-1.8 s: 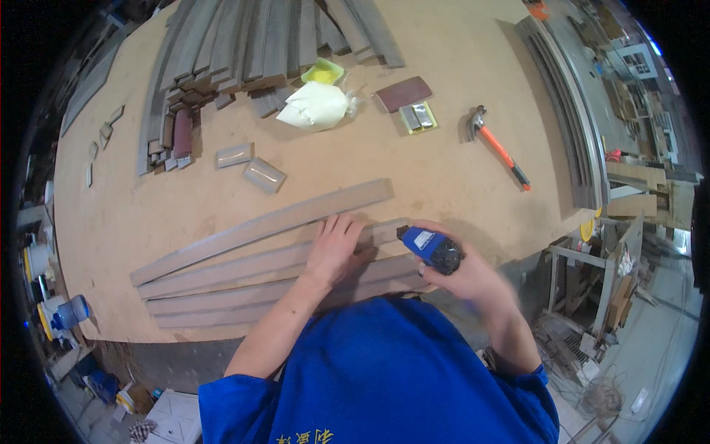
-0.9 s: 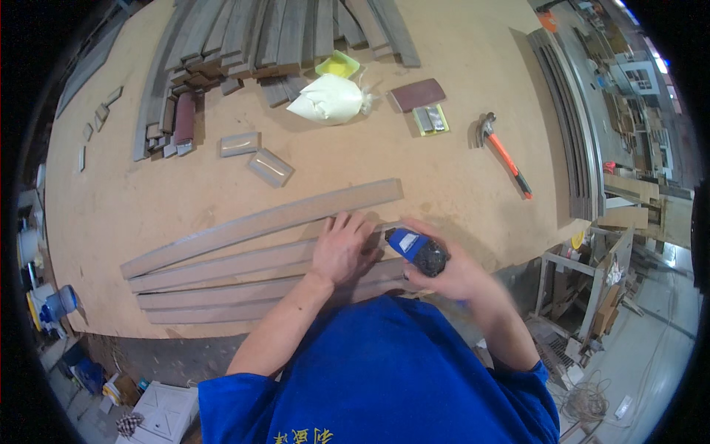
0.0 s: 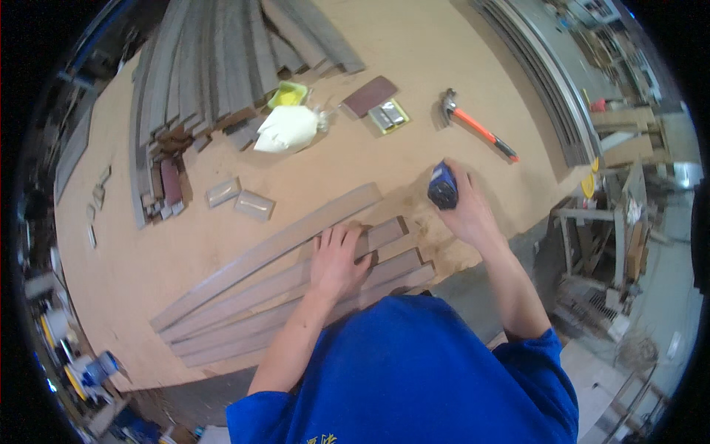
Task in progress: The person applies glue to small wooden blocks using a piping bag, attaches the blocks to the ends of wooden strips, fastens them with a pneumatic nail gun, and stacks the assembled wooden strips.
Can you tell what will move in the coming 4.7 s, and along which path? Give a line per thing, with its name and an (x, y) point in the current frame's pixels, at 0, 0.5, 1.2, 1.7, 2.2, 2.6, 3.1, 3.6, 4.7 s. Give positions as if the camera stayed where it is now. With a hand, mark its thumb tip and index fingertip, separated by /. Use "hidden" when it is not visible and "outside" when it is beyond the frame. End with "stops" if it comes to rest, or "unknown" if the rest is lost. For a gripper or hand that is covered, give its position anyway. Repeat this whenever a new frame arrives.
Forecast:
blue pneumatic nail gun: (443, 186) (464, 183) stops
long curved wooden strip: (280, 284) (441, 233) (421, 254) (421, 254) (421, 254) (421, 254) (298, 279) (271, 258) (271, 258)
long curved wooden strip: (288, 311) (288, 311) (288, 311) (288, 311) (288, 311) (288, 311) (288, 311) (283, 291) (285, 295)
small wooden block with glue line: (255, 205) (255, 205) (251, 212) (385, 256) (395, 262) (397, 259) (448, 230) (439, 237) (406, 243)
left hand: (369, 258)/(361, 231) (370, 250)/(364, 226) (237, 217)/(246, 193) (366, 274)/(376, 241) (368, 252)/(366, 248) (366, 256)/(365, 248) (341, 262)/(349, 241) (368, 264)/(360, 244) (372, 270)/(365, 246)
right hand: (437, 208)/(444, 168) (417, 247)/(416, 229) (421, 235)/(422, 217) (395, 272)/(391, 242) (407, 280)/(408, 252) (409, 279)/(414, 250) (447, 253)/(458, 228) (442, 257)/(449, 233) (404, 259)/(395, 235)

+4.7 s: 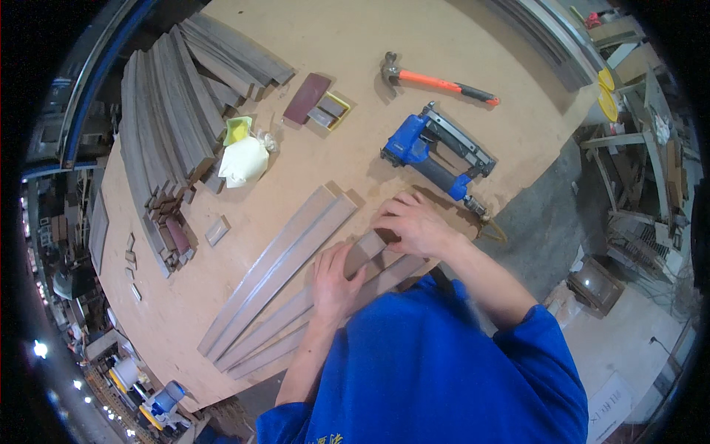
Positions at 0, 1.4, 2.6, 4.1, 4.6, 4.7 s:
blue pneumatic nail gun: (434, 152) (434, 152) (416, 232) (415, 246) (386, 260) (386, 259)
long curved wooden strip: (296, 305) (355, 291) (225, 345) (226, 348) (221, 343) (221, 341)
right hand: (394, 249)/(376, 229) (397, 269)/(387, 245) (417, 261)/(398, 222) (408, 277)/(393, 233) (382, 290)/(371, 250) (380, 289)/(369, 247)

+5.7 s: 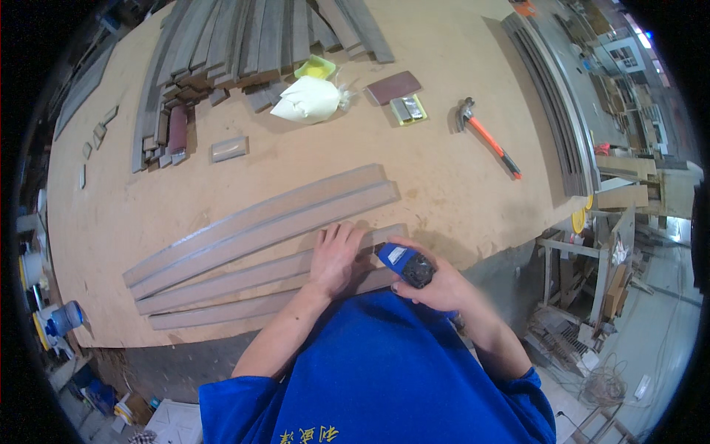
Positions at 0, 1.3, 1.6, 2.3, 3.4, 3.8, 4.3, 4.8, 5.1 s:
blue pneumatic nail gun: (405, 264) (478, 195) (477, 201) stops
long curved wooden strip: (267, 272) (265, 282) (281, 275) (292, 271) (281, 248) stops
long curved wooden strip: (274, 304) (274, 304) (274, 304) (274, 304) (274, 304) (274, 304) (293, 297) (284, 293) (288, 291)
small wooden block with glue line: (230, 149) (230, 149) (230, 149) (230, 149) (234, 153) (401, 268) (450, 244) (406, 256) (410, 256)
left hand: (365, 259)/(364, 231) (362, 269)/(357, 242) (362, 264)/(361, 252) (371, 252)/(367, 241) (235, 170)/(234, 144) (385, 283)/(394, 254) (386, 288)/(392, 256) (371, 279)/(372, 251) (379, 278)/(380, 252)
right hand: (397, 290)/(392, 245) (449, 222)/(461, 185) (401, 273)/(391, 246) (413, 250)/(419, 232) (414, 257)/(415, 232) (412, 282)/(412, 254) (454, 261)/(465, 240) (408, 272)/(407, 249) (408, 271)/(406, 248)

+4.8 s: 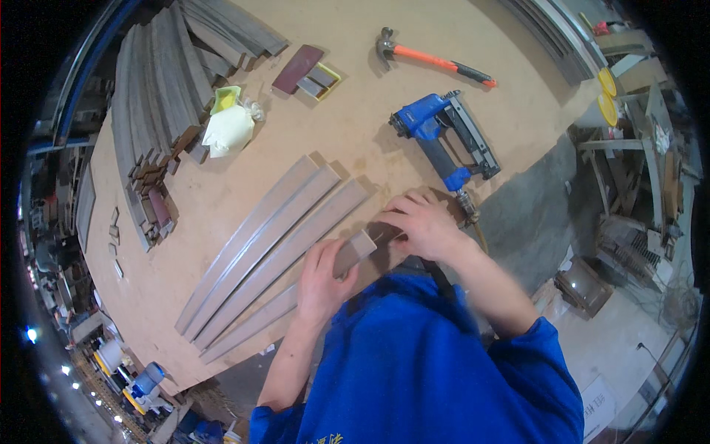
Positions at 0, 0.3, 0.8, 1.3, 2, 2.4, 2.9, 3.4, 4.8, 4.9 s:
blue pneumatic nail gun: (443, 135) (443, 135) (443, 135) (443, 135) (443, 135) (443, 135) (443, 135) (444, 131) (417, 235) (415, 237)
left hand: (355, 268)/(342, 240) (366, 262)/(355, 236) (369, 257)/(359, 231) (367, 257)/(356, 232) (363, 258)/(355, 232) (365, 257)/(356, 230) (363, 257)/(357, 231) (365, 254)/(357, 229) (378, 253)/(370, 234) (378, 254)/(369, 235)
right hand: (397, 245)/(383, 223) (398, 243)/(382, 222) (397, 245)/(379, 219) (398, 253)/(394, 231) (390, 256)/(390, 234) (396, 249)/(391, 233) (393, 245)/(390, 234) (417, 149)/(425, 115) (410, 261)/(397, 222) (409, 261)/(396, 221)

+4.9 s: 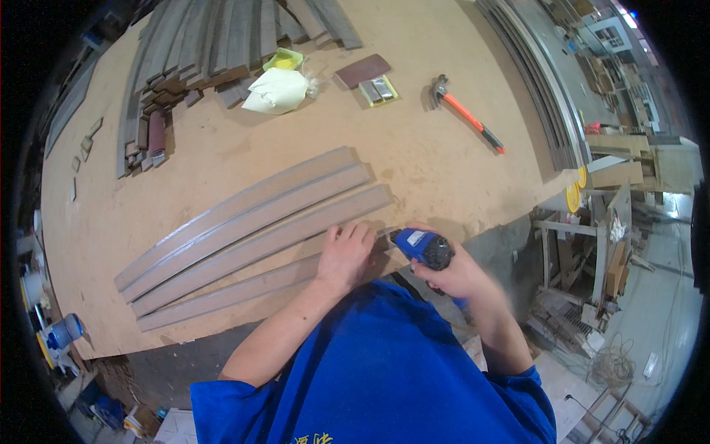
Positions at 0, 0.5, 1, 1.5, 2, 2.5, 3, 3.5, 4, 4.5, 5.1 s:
blue pneumatic nail gun: (423, 249) (427, 261) (425, 260) (412, 275) (402, 262) (398, 260) (402, 272) (401, 269) (458, 184) stops
long curved wooden strip: (264, 283) (263, 283) (263, 283) (262, 283) (259, 284) (258, 283) (258, 284) (259, 284) (263, 281) (276, 276) (278, 279)
left hand: (370, 260)/(370, 240) (370, 261)/(371, 234) (369, 257)/(371, 235) (359, 264)/(353, 237) stops
right hand: (414, 268)/(408, 232) (416, 282)/(410, 242) (417, 284)/(412, 243) (401, 299)/(397, 253) (390, 287)/(385, 241) (389, 285)/(382, 236) (390, 298)/(388, 251) (390, 296)/(391, 249) (436, 197)/(451, 163) (402, 239)/(403, 216) (382, 191)/(384, 171)

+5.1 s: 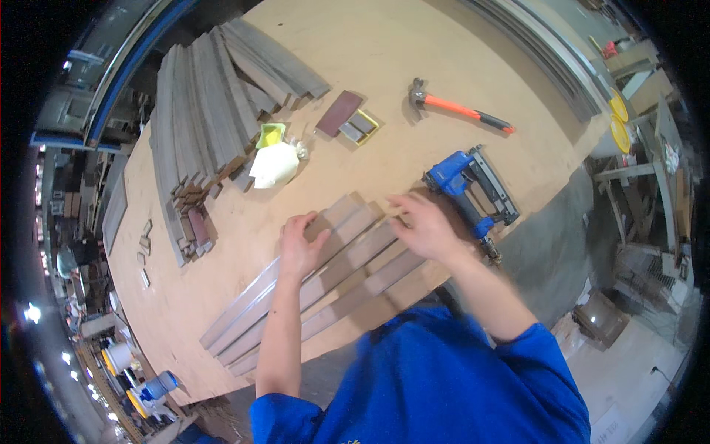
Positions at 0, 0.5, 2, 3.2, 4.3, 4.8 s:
blue pneumatic nail gun: (470, 190) (470, 190) (467, 182) (369, 188) (380, 201) (368, 194)
left hand: (324, 234)/(313, 217) (333, 234)/(321, 210) (341, 234)/(327, 213) (349, 232)/(335, 209) stops
right hand: (394, 221)/(391, 200) (373, 236)/(369, 219) (449, 199)/(452, 177) (358, 204)/(350, 179) (371, 219)/(361, 190) (357, 216)/(349, 181)

